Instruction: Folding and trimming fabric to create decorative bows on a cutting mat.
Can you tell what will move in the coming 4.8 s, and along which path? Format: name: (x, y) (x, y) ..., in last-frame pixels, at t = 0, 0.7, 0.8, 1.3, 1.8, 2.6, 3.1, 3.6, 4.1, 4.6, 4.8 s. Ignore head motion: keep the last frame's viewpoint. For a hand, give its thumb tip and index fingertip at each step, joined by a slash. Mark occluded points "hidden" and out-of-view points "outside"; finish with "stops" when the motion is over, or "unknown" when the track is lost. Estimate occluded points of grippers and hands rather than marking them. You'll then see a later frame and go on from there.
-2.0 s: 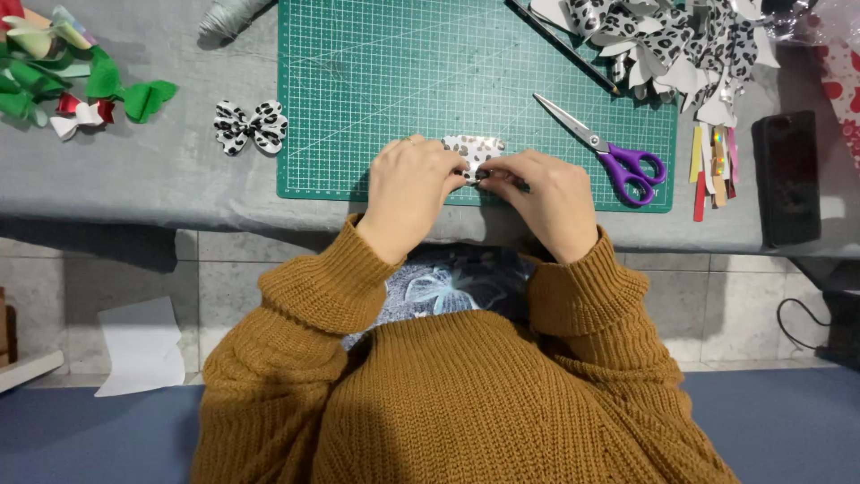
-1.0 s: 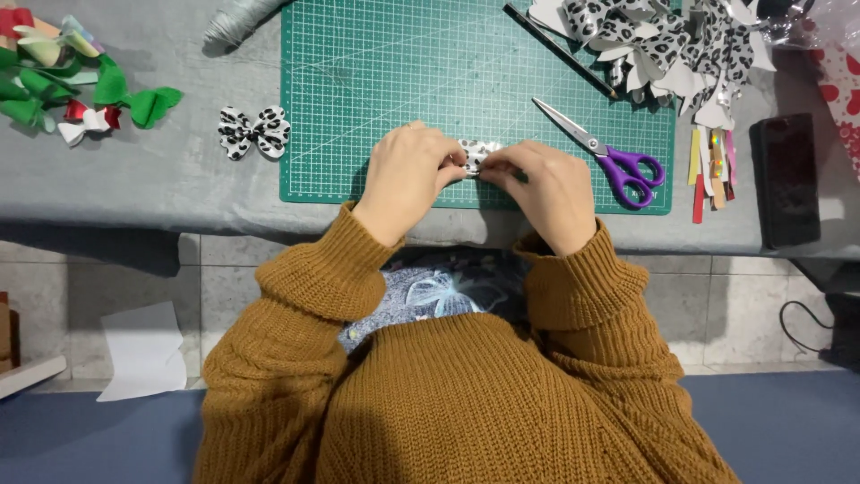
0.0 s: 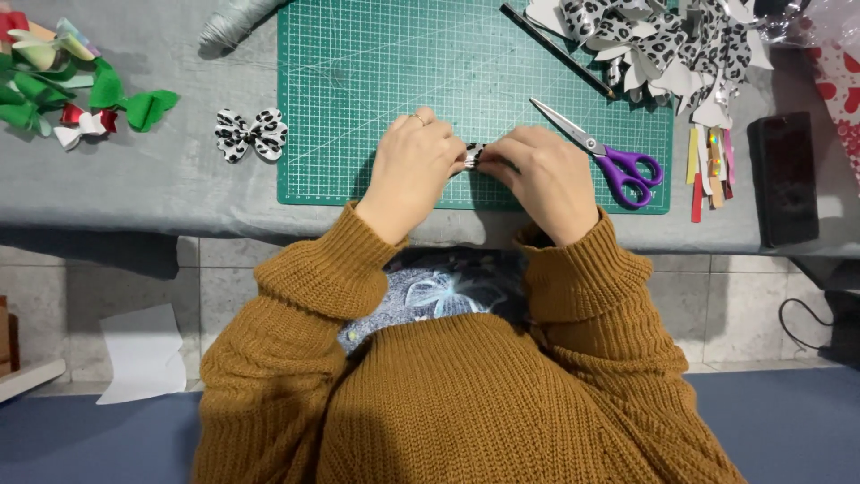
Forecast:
leopard-print fabric bow piece: (473, 156) (468, 156) (470, 159) (474, 160) (485, 162) (492, 103) (455, 86) (455, 72) (490, 76) (486, 76) (492, 92)
left hand: (464, 166)/(455, 159) (464, 161)/(460, 147) (462, 162)/(456, 152) (470, 165)/(465, 154) (462, 161)/(460, 159) (483, 106)/(500, 104) (447, 96)/(460, 85) (439, 86)/(445, 82) (471, 91)/(478, 87) (464, 87)/(459, 79) (472, 99)/(464, 93)
right hand: (485, 166)/(490, 157) (484, 166)/(486, 149) (484, 166)/(488, 152) (485, 168)/(490, 154) (503, 122)/(511, 106) (521, 107)/(528, 101) (671, 102)/(655, 96) (628, 142)/(637, 133) (470, 129)/(488, 55) (496, 130)/(500, 122) (485, 140)/(494, 138)

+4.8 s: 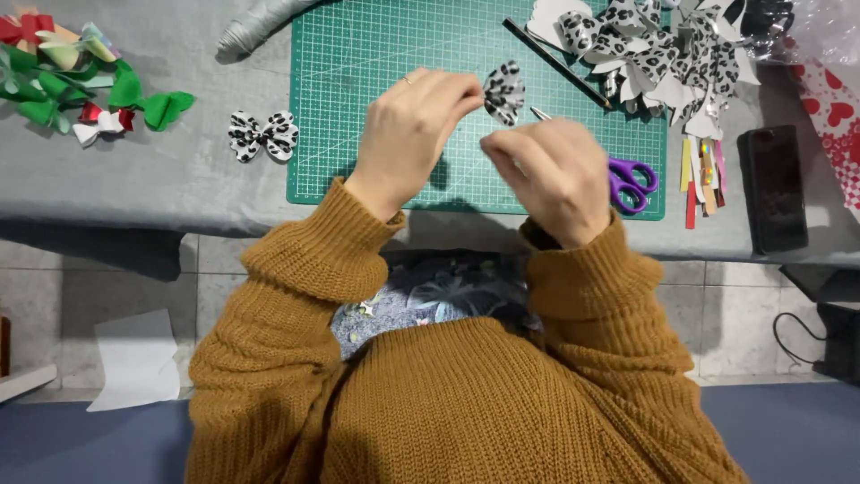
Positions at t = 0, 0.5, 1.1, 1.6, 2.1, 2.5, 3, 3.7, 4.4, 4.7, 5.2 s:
leopard-print fabric bow piece: (497, 94) (505, 143) (511, 145) (500, 145) (506, 148) (498, 134) (502, 136) (515, 141) (504, 124) (507, 126) (522, 162)
left hand: (477, 101)/(470, 94) (481, 146)/(481, 132) (481, 143)/(486, 126) (467, 138)/(475, 121) (471, 145)/(481, 129) (462, 138)/(472, 121) (466, 140)/(477, 119) (483, 132)/(490, 127) (474, 125)/(477, 111) (472, 123)/(480, 112) (483, 155)/(496, 150)
right hand: (490, 140)/(499, 139) (506, 73)/(515, 70) (515, 87)/(524, 88) (506, 125)/(519, 121) (512, 120)/(516, 119) (488, 166)/(494, 163) (491, 170)/(502, 161) (517, 88)/(521, 84) (493, 143)/(513, 139) (500, 126)/(513, 122) (502, 142)/(502, 141)

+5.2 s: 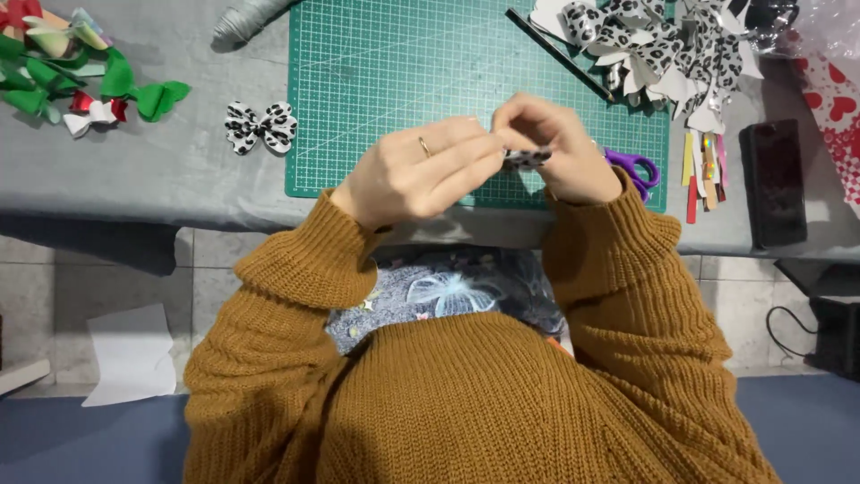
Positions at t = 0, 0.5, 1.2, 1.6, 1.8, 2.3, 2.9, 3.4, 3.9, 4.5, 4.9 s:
leopard-print fabric bow piece: (521, 160) (475, 167) (466, 170) (470, 173) (469, 177) (470, 174) (466, 170) (466, 169) (471, 174) stops
left hand: (481, 154)/(494, 148) (462, 181)/(465, 166) (442, 167)/(442, 163) (460, 169)/(455, 170) (467, 170)/(461, 165) (464, 170)/(461, 164) (460, 164)/(454, 157) (461, 165)/(456, 162) stops
right hand: (501, 140)/(501, 138) (486, 157)/(489, 149) (470, 189)/(471, 181) (472, 182)/(473, 183) (475, 175)/(480, 173) (481, 160)/(486, 156) (472, 167)/(482, 156) (475, 165)/(477, 160) (475, 170)/(481, 161) (473, 179)/(487, 166) (471, 179)/(482, 166)

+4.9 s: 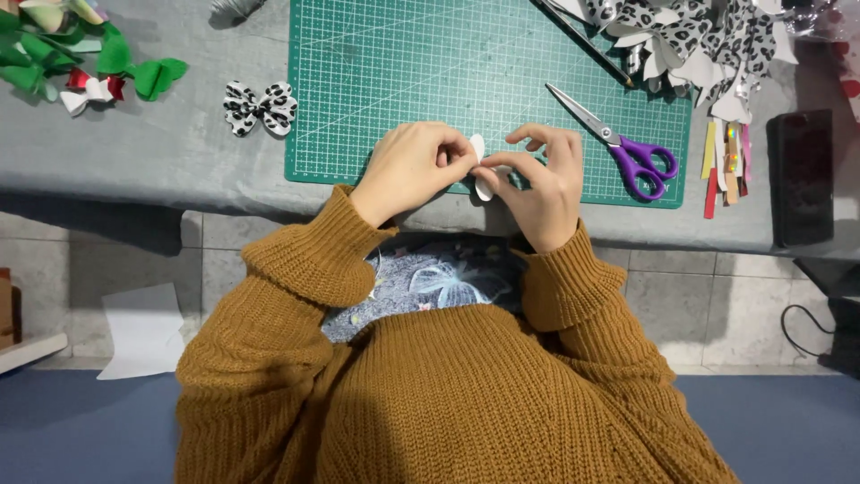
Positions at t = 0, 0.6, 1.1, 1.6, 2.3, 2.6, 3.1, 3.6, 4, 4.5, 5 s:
right hand: (480, 172)/(493, 159) (489, 179)/(502, 173) (489, 185)/(496, 182) (488, 171)/(499, 163) (481, 167)/(507, 143) (486, 168)/(502, 158) (489, 165)/(489, 158) (487, 164)/(493, 156) (486, 176)/(503, 164) (492, 167)/(502, 162) (497, 175)/(511, 170)

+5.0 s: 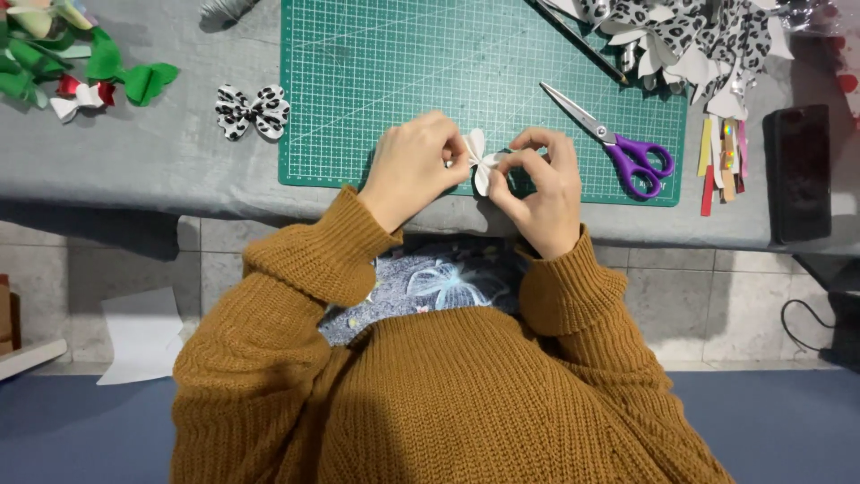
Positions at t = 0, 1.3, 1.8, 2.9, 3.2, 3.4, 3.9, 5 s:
purple-handled scissors: (610, 138) (607, 142) (580, 184) (568, 183) (565, 184) (581, 168) (589, 141) (589, 141)
left hand: (465, 154)/(454, 155) (477, 151)/(468, 147) (480, 149)/(473, 148) (479, 149)/(472, 150) (477, 150)/(472, 150) (478, 149)/(473, 149) (474, 142)/(481, 141) (495, 14)/(495, 8)
right hand: (494, 175)/(508, 170) (639, 184)/(634, 144) (574, 222)/(607, 180) (568, 226)/(596, 179) (566, 226)/(595, 179) (584, 211)/(604, 174) (506, 170)/(523, 136) (381, 264)/(345, 249)

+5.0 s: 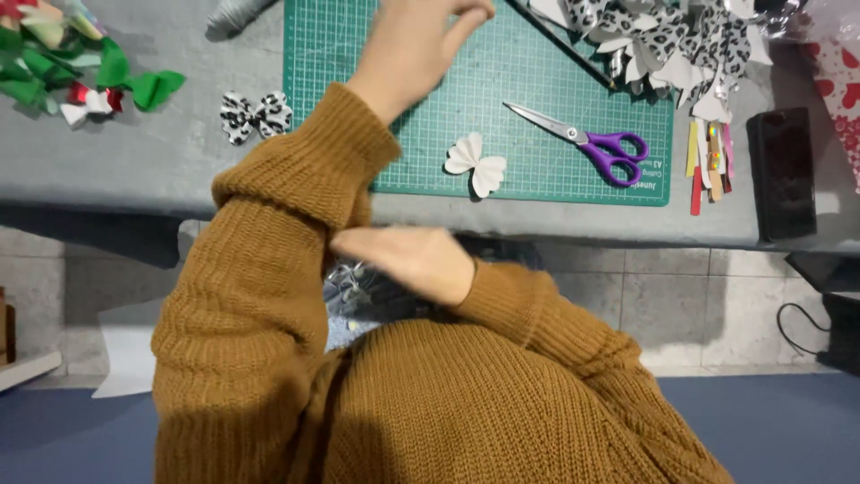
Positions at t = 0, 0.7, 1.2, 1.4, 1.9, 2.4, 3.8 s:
leopard-print fabric bow piece: (476, 164) (471, 156) (481, 173) (472, 168) (470, 173) (478, 184) (474, 178)
left hand: (484, 15)/(484, 10) (490, 101)/(492, 52) (461, 166)/(459, 161) (451, 166)/(453, 158) (451, 168)/(451, 164) (464, 179)/(463, 176) (456, 178)/(453, 172)
right hand: (376, 258)/(342, 243) (480, 184)/(484, 161) (504, 174)/(514, 142) (501, 182)/(524, 135) (473, 185)/(486, 167) (477, 187)/(487, 177) (477, 197)/(490, 162)

